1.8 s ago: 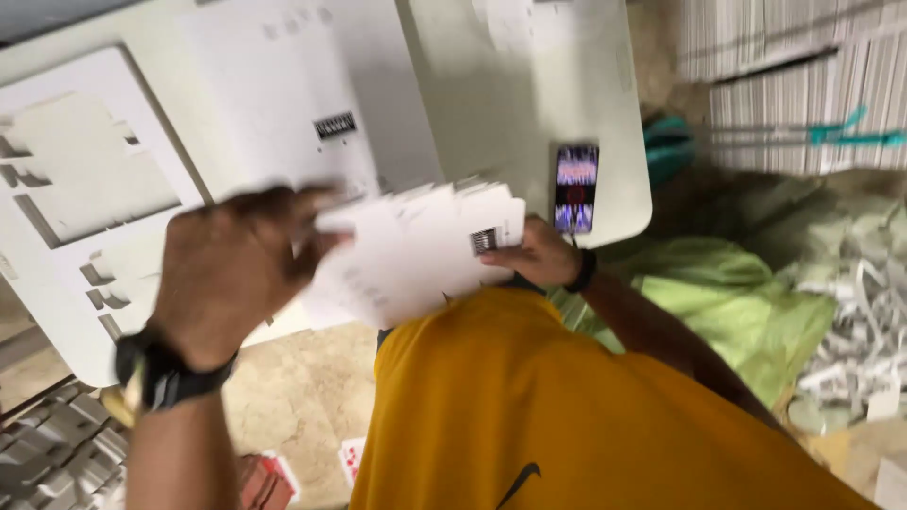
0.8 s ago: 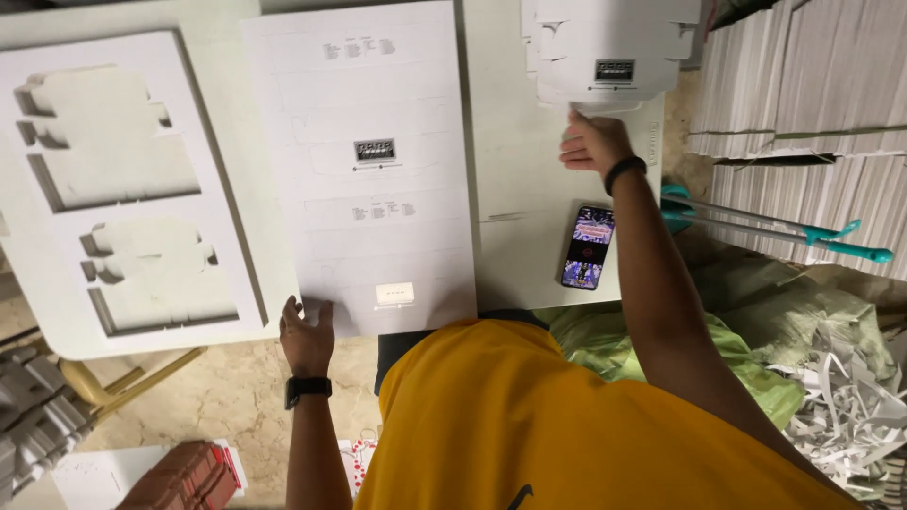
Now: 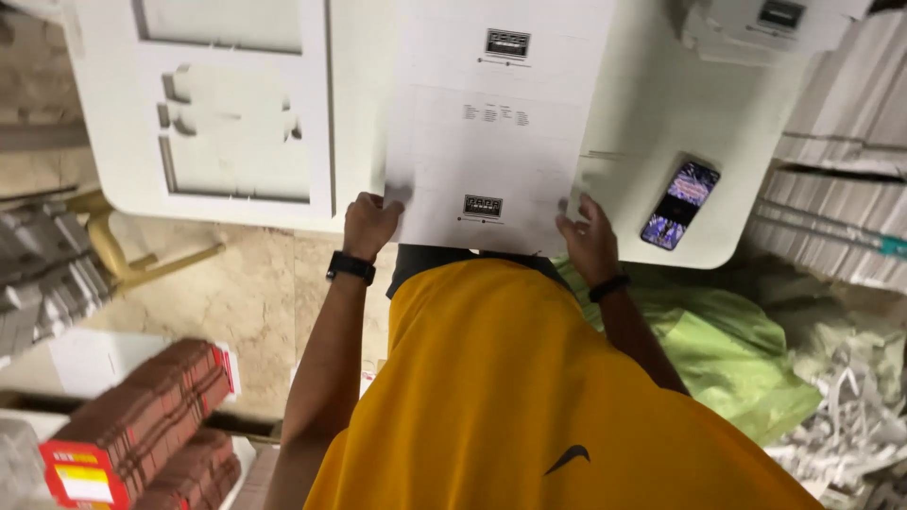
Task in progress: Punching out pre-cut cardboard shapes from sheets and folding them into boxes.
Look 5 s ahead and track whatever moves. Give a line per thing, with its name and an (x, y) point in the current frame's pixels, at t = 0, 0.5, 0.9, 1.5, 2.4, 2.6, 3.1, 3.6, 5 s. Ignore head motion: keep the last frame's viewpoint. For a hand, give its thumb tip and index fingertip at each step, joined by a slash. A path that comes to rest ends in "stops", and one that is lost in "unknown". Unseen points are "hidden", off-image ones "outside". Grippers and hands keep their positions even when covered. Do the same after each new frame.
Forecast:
batch of white pre-cut printed cardboard sheets: (496, 88) (499, 107) (495, 116) (491, 103) (488, 109) (493, 103) (498, 65) outside (512, 95)
left hand: (403, 202)/(386, 203) (409, 199)/(396, 195) (405, 194)/(392, 193) (402, 210)/(383, 193) (419, 178)/(410, 176) (406, 168)/(406, 167) (373, 140)/(393, 148) (439, 88)/(423, 56) (394, 122)/(374, 75)
right hand: (557, 212)/(579, 193) (637, 321)/(577, 338) (641, 362)/(565, 343) (548, 222)/(580, 200) (557, 220)/(572, 210) (598, 211)/(610, 183) (582, 158)/(588, 145) (627, 83)/(619, 100) (594, 143)/(610, 119)

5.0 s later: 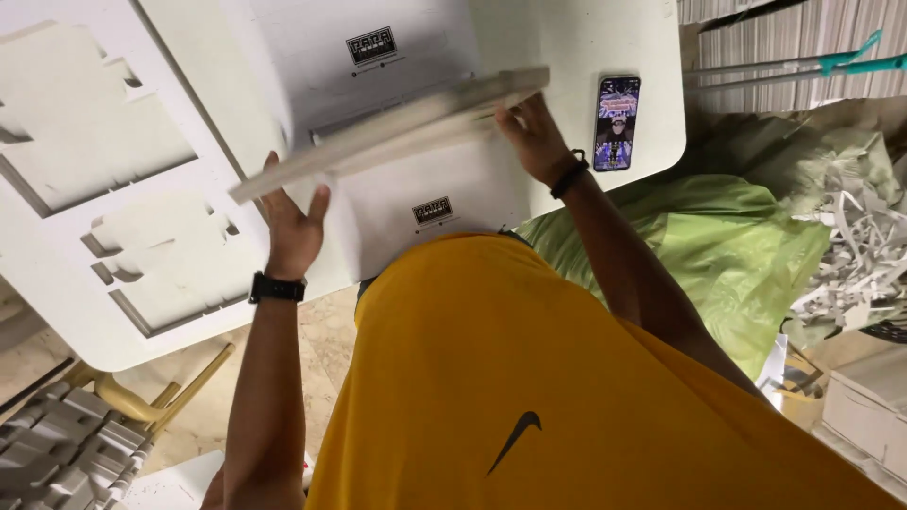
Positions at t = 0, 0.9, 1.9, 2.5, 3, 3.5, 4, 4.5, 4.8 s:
batch of white pre-cut printed cardboard sheets: (397, 130) (398, 120) (400, 120) (400, 127) (395, 121) (399, 110) (391, 106) (392, 121) (397, 131)
left hand: (315, 188)/(275, 155) (373, 256)/(333, 236) (357, 253)/(337, 243) (362, 198)/(337, 196) (349, 181)/(333, 191) (359, 189)/(340, 194) (345, 193)/(326, 201) (362, 248)/(355, 259) (379, 278)/(371, 281)
right hand: (504, 116)/(508, 86) (499, 227)/(515, 181) (518, 239)/(519, 193) (365, 205)/(382, 222) (334, 195)/(367, 212) (364, 188)/(375, 200) (329, 168)/(357, 203) (326, 168)/(359, 206) (367, 181)/(386, 203)

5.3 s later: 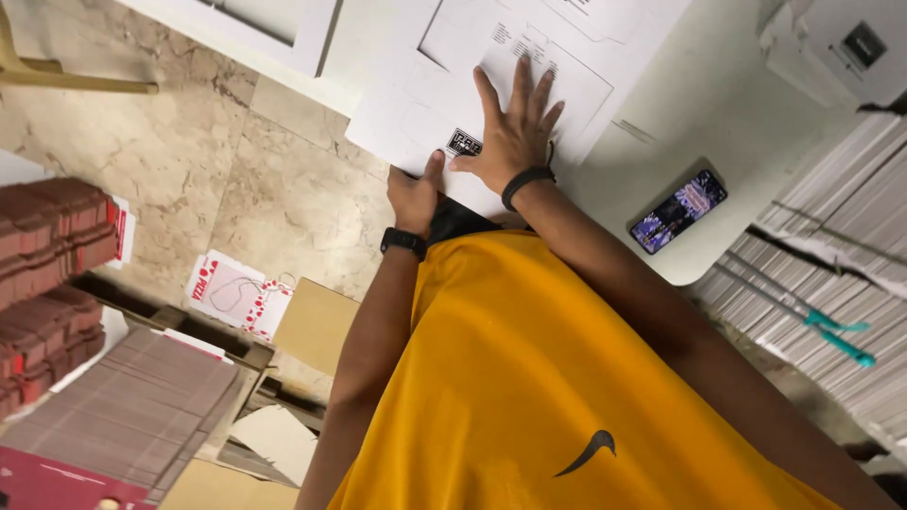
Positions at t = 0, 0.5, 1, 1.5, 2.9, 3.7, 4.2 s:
batch of white pre-cut printed cardboard sheets: (536, 45) (531, 51) (533, 46) (537, 32) (533, 31) (535, 27) (536, 20)
left hand: (439, 154)/(422, 152) (449, 158)/(431, 189) (438, 145)/(415, 165) (382, 103)/(366, 55) (420, 38)/(394, 38) (398, 40)/(383, 34) (405, 53)/outside
right hand: (453, 166)/(481, 73) (470, 160)/(484, 56) (439, 151)/(485, 48) (461, 137)/(485, 91) (433, 58)/(425, 88) (434, 67)/(427, 89) (440, 59)/(423, 89)

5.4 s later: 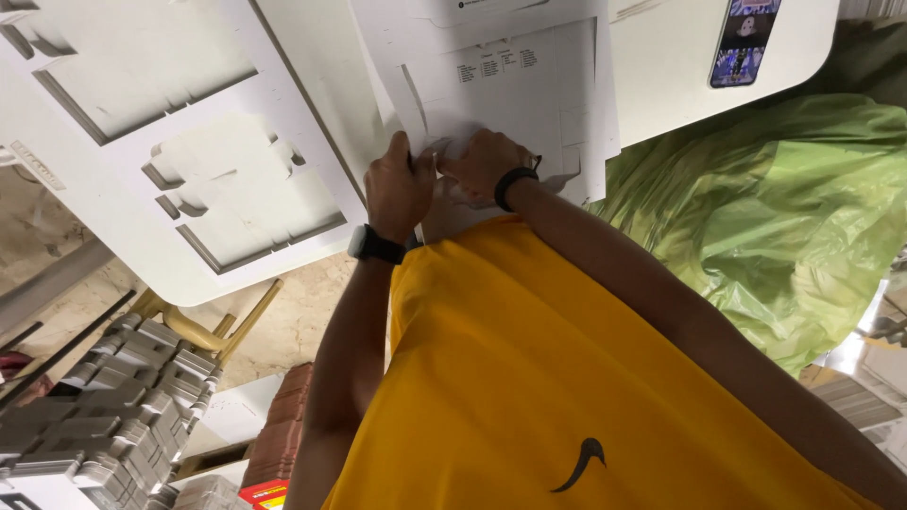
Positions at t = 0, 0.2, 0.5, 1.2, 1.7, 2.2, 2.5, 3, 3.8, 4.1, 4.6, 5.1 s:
left hand: (427, 155)/(412, 163) (447, 164)/(435, 164) (423, 143)/(410, 149) (426, 153)/(398, 155) (428, 161)/(391, 148) (419, 161)/(398, 149) (424, 166)/(406, 155) (413, 166)/(399, 159) (433, 131)/(410, 140) (427, 127)/(417, 141) (441, 136)/(431, 155) (425, 136)/(409, 143)
right hand: (429, 162)/(464, 185) (446, 166)/(472, 182) (445, 161)/(458, 184) (450, 157)/(461, 172) (453, 139)/(459, 169) (425, 132)/(452, 168) (439, 127)/(456, 169) (428, 166)/(462, 186) (446, 161)/(459, 181) (442, 151)/(459, 169) (455, 150)/(462, 167) (439, 172)/(467, 187)

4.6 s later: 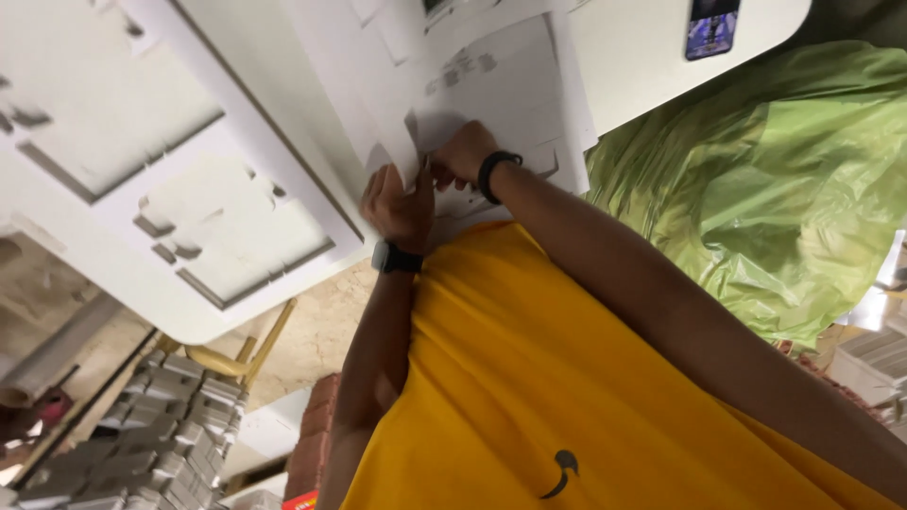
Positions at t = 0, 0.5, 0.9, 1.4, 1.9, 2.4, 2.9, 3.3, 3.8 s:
left hand: (410, 151)/(402, 171) (395, 152)/(381, 161) (389, 169)/(382, 171) (404, 168)/(396, 170) (396, 150)/(359, 158) (396, 149)/(376, 159) (403, 157)/(393, 173) (407, 150)/(378, 156) (392, 156)/(378, 184)
right hand: (428, 161)/(437, 177) (411, 189)/(442, 199) (423, 192)/(450, 194) (433, 183)/(447, 191) (412, 177)/(437, 191) (402, 155)/(420, 169) (402, 152)/(421, 164) (411, 198)/(447, 209) (411, 195)/(439, 211)

